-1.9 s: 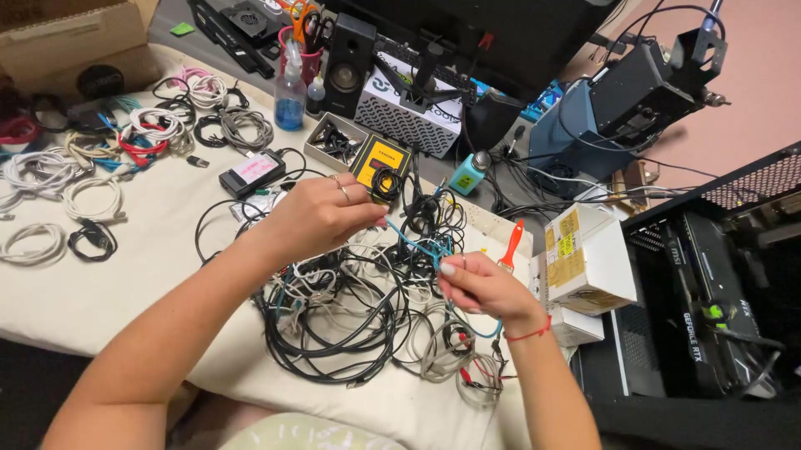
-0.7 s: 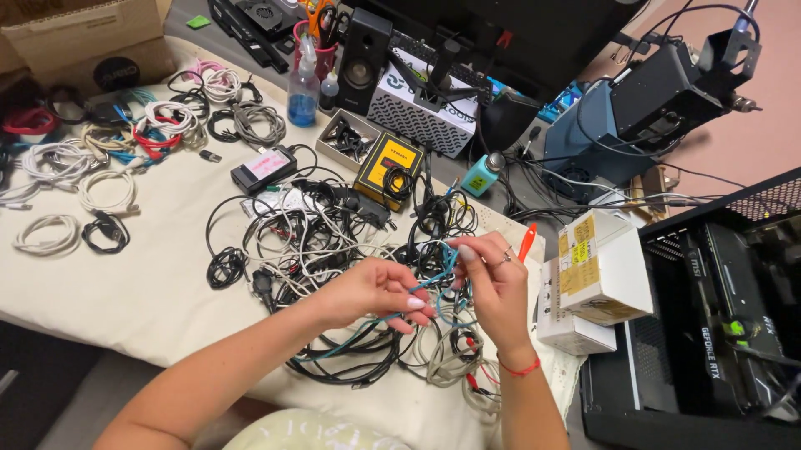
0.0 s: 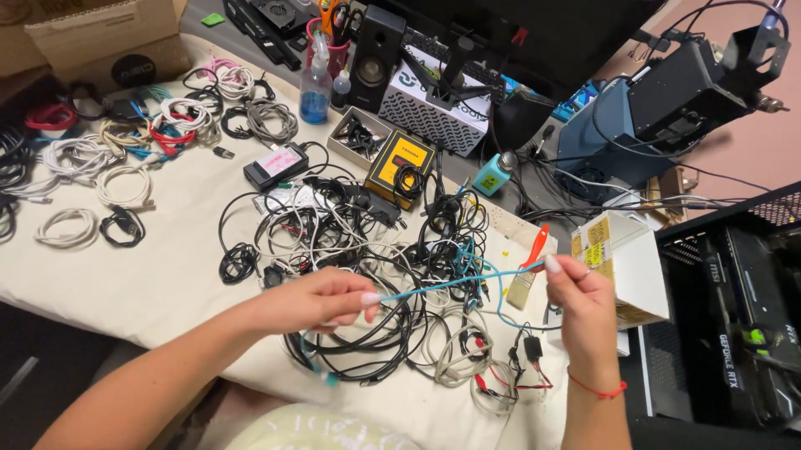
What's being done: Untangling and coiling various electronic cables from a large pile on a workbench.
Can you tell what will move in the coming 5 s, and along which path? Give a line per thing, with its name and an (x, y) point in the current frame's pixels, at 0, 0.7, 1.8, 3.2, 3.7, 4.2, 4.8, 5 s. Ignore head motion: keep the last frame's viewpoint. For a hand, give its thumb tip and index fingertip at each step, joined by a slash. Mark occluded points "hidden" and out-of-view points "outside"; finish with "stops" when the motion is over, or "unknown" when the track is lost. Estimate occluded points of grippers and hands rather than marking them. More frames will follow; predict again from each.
blue USB cable: (466, 280) (410, 256) (410, 311) (431, 223) (443, 249) (430, 216) (248, 126) (247, 124)
left hand: (375, 299)/(367, 324) (374, 290)/(405, 286) (393, 335)/(393, 342) (433, 241)/(418, 246) (432, 246)/(423, 271) (406, 192)/(432, 203) (165, 146)/(181, 108) (167, 136)/(187, 104)
right hand: (550, 263)/(541, 274) (459, 269)/(450, 241) (436, 285)/(401, 305) (448, 240)/(439, 251) (456, 248)/(460, 249) (433, 241)/(428, 263) (412, 278)/(416, 308) (496, 306)/(497, 336)

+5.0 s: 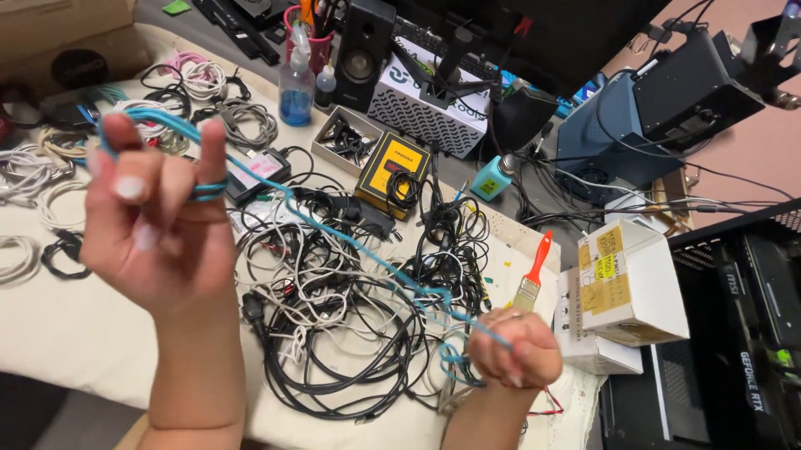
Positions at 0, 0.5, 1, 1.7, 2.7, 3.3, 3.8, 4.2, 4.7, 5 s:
blue USB cable: (200, 144) (426, 238) (421, 273) (448, 264) (381, 213) (391, 212) (426, 262) (412, 229) (416, 236) (408, 232)
left hand: (96, 160)/(120, 120) (407, 243)/(403, 272) (403, 239)/(400, 281) (430, 272)/(418, 300) (374, 227)/(403, 211) (405, 232)/(398, 231) (423, 293)/(404, 282) (419, 252)/(400, 247) (426, 257)/(397, 261) (413, 255)/(394, 248)
right hand: (511, 348)/(512, 380) (448, 267)/(475, 232) (448, 285)/(440, 317) (481, 248)/(480, 232) (390, 282)/(395, 303) (422, 299)/(418, 301) (474, 252)/(474, 232) (466, 278)/(456, 267) (454, 343)/(459, 344) (473, 363)/(478, 404)

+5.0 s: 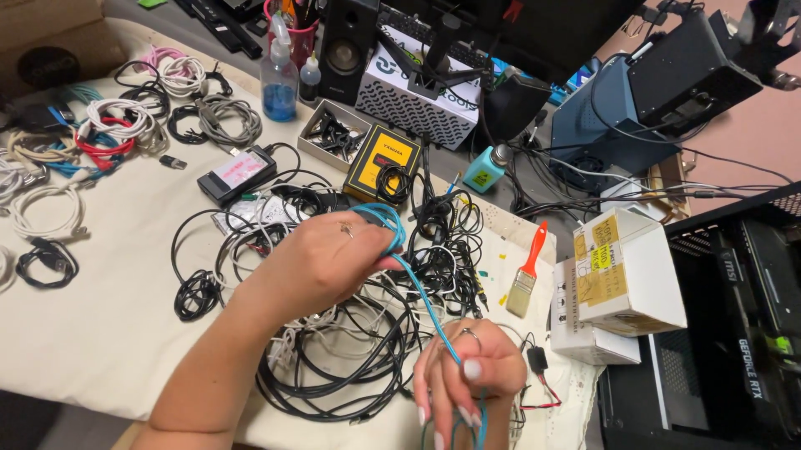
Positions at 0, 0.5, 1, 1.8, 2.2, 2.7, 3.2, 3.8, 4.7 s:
blue USB cable: (393, 235) (385, 215) (408, 257) (417, 274) (412, 261) (202, 178) (34, 190) (432, 263) (431, 226)
left hand: (399, 258)/(379, 251) (393, 235)/(366, 237) (380, 225)/(369, 261) (412, 258)/(398, 298) (394, 233)/(373, 270) (106, 154)/(120, 211) outside (426, 248)/(426, 270) (416, 221)/(427, 244)
right hand: (462, 370)/(468, 412) (555, 331)/(540, 388) (493, 255)/(461, 247) (434, 281)/(425, 292) (459, 249)/(442, 272) (457, 369)/(460, 373) (554, 268)/(550, 275) (489, 282)/(471, 303) (413, 334)/(396, 321)

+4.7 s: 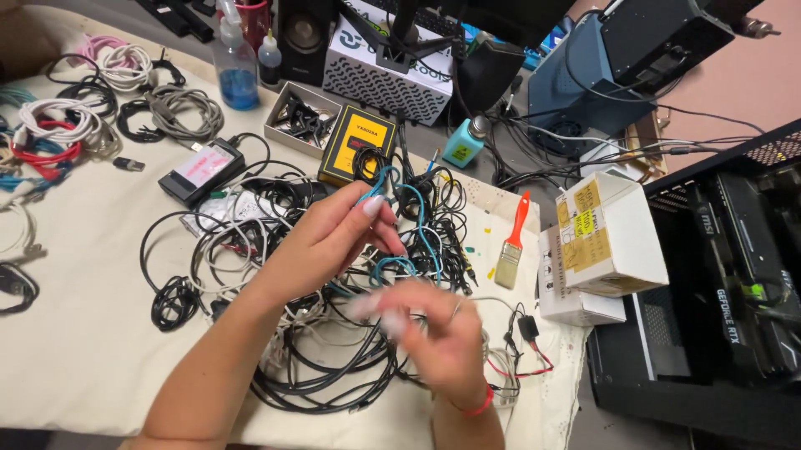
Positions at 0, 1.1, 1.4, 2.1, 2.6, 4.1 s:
blue USB cable: (394, 206) (342, 188) (409, 261) (330, 172) (386, 230) (291, 170)
left hand: (376, 203)/(392, 226) (357, 216)/(375, 210) (396, 263)/(387, 291) (295, 170)/(330, 161) (396, 257)/(379, 253) (324, 194)/(297, 204)
right hand: (381, 322)/(363, 310) (355, 300)/(348, 283) (418, 255)/(433, 248) (358, 290)/(367, 307) (500, 238)/(406, 283) (420, 276)/(421, 317)

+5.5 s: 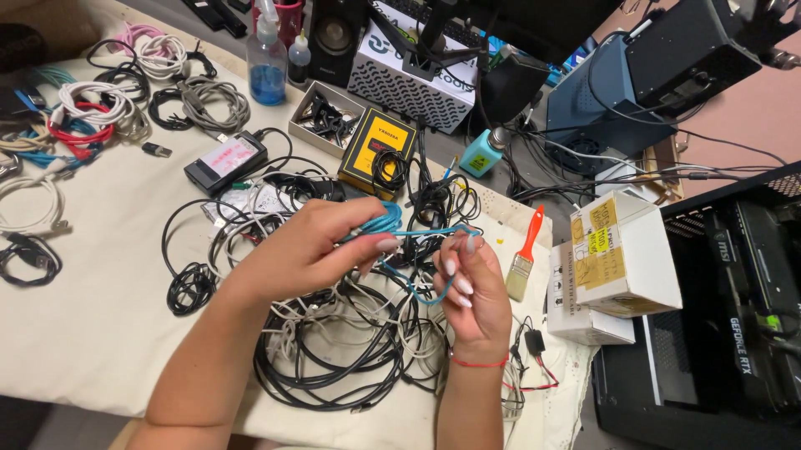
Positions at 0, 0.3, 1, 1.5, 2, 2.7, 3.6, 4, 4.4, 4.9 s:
blue USB cable: (386, 222) (366, 187) (427, 263) (405, 282) (438, 335) (422, 268) (444, 278) (428, 248) (430, 249) (421, 265)
left hand: (388, 238)/(379, 255) (373, 205)/(362, 220) (426, 285)/(413, 287) (415, 294)/(376, 310) (451, 353)/(414, 354) (409, 256)/(397, 294) (442, 290)/(418, 294) (416, 228)/(402, 255) (412, 221)/(413, 256) (419, 227)/(430, 261)
right hand: (468, 237)/(457, 240) (500, 247)/(484, 254) (615, 415)/(598, 438) (586, 296)/(591, 285) (659, 402)/(647, 387) (592, 295)/(601, 285) (473, 309)/(465, 303) (477, 270)/(474, 264) (511, 235)/(486, 241) (490, 235)/(466, 244)

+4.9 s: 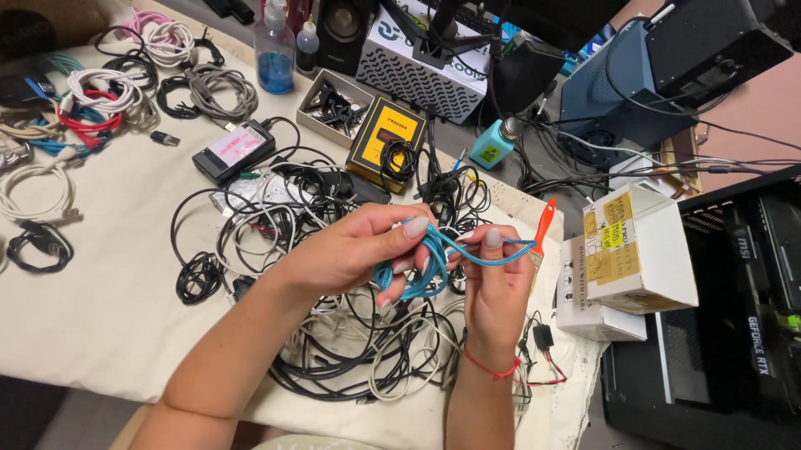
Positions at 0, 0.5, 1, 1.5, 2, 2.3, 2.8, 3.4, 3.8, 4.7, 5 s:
blue USB cable: (425, 260) (425, 258) (436, 240) (438, 230) (420, 258) (418, 235) (423, 205) (454, 232) (449, 224) (443, 226) (433, 222)
left hand: (423, 222)/(434, 257) (426, 215)/(433, 258) (432, 216)/(433, 243) (430, 214)/(420, 228) (425, 235)/(401, 247) (417, 203)/(414, 236) (404, 186)/(429, 188) (442, 211)/(440, 233) (437, 206)/(437, 216) (412, 220)/(427, 209) (410, 229)/(415, 214)
right hand: (497, 230)/(472, 239) (467, 233)/(452, 238) (449, 237)/(422, 232) (413, 266)/(417, 231) (636, 330)/(649, 293) (627, 328)/(658, 305) (434, 240)/(435, 232) (485, 222)/(460, 223) (442, 240)/(427, 241) (420, 238)/(429, 211) (431, 239)/(439, 208)

